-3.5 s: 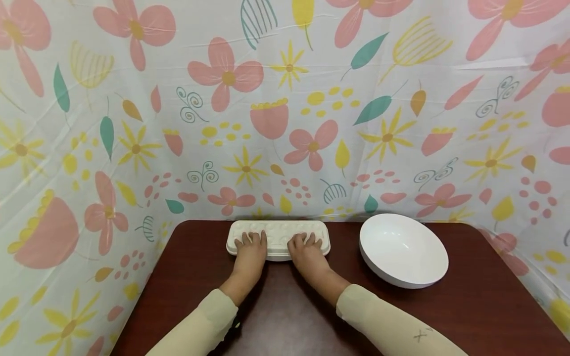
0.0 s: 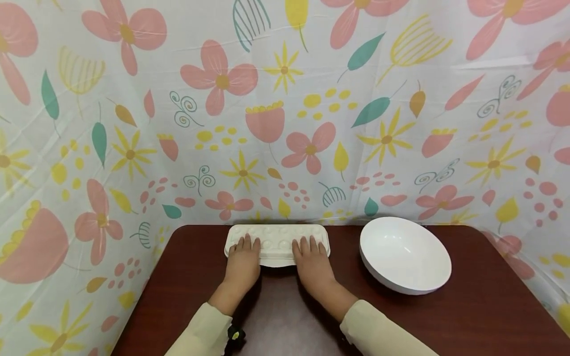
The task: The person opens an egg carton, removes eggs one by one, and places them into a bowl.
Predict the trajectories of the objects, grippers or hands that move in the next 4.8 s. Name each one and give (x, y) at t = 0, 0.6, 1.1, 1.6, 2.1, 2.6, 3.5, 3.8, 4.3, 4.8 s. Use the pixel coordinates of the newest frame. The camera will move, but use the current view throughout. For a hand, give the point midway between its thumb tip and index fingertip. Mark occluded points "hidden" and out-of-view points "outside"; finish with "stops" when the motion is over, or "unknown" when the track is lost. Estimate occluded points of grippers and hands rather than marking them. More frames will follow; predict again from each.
left hand: (267, 249) (268, 250) (266, 243) (258, 237) (259, 235) (254, 229) (236, 236) stops
right hand: (307, 252) (307, 250) (308, 244) (309, 238) (310, 235) (311, 231) (314, 223) (319, 220) (333, 217) (345, 232)

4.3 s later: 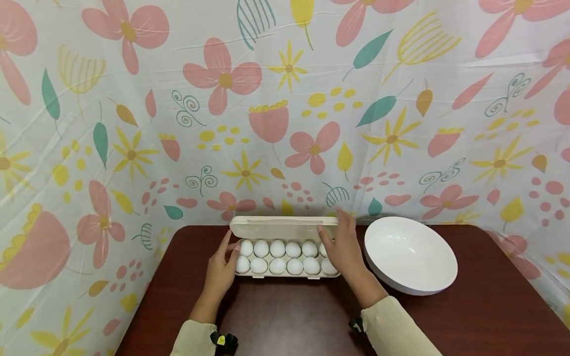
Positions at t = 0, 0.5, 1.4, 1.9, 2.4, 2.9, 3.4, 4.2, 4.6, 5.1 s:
right hand: (338, 218) (349, 233) (345, 236) (347, 236) (350, 237) (350, 238) (349, 238) (345, 236) (338, 245) (333, 260)

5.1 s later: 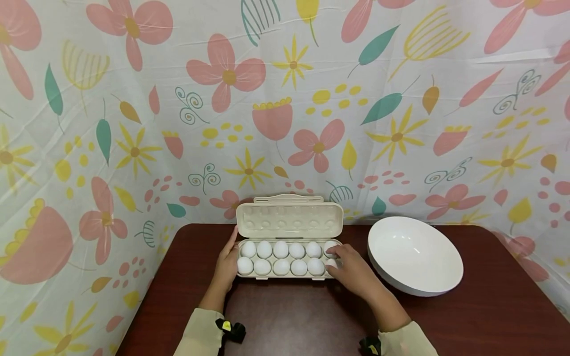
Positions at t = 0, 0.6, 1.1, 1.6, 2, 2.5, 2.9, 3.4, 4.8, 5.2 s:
white egg: (331, 265) (331, 265) (330, 264) (331, 263) (333, 255) (340, 243) (358, 237) (380, 238) (382, 255) (380, 256)
right hand: (337, 260) (337, 265) (339, 266) (339, 263) (342, 255) (350, 241) (368, 235) (389, 236) (388, 254) (386, 254)

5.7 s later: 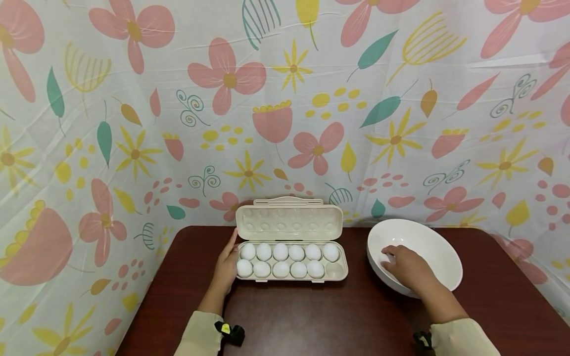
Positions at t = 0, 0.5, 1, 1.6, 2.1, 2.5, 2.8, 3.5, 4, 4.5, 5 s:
right hand: (392, 259) (392, 259) (393, 256) (384, 244) (366, 239) (349, 242) (339, 244) (337, 249) (336, 251) (337, 251) (339, 247)

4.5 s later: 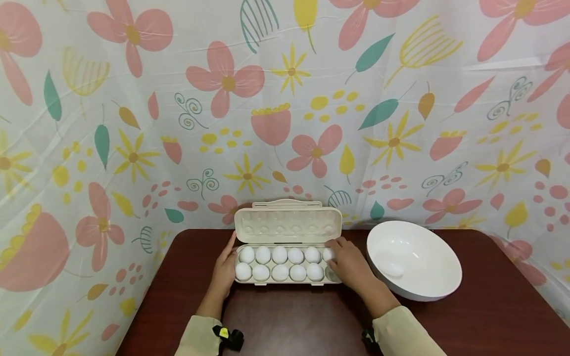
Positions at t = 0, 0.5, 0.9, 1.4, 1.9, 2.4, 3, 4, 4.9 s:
white egg: (329, 254) (330, 250) (338, 243) (354, 241) (376, 239) (382, 253) (382, 260) stops
right hand: (337, 254) (338, 249) (345, 242) (361, 241) (386, 239) (391, 252) (390, 261) stops

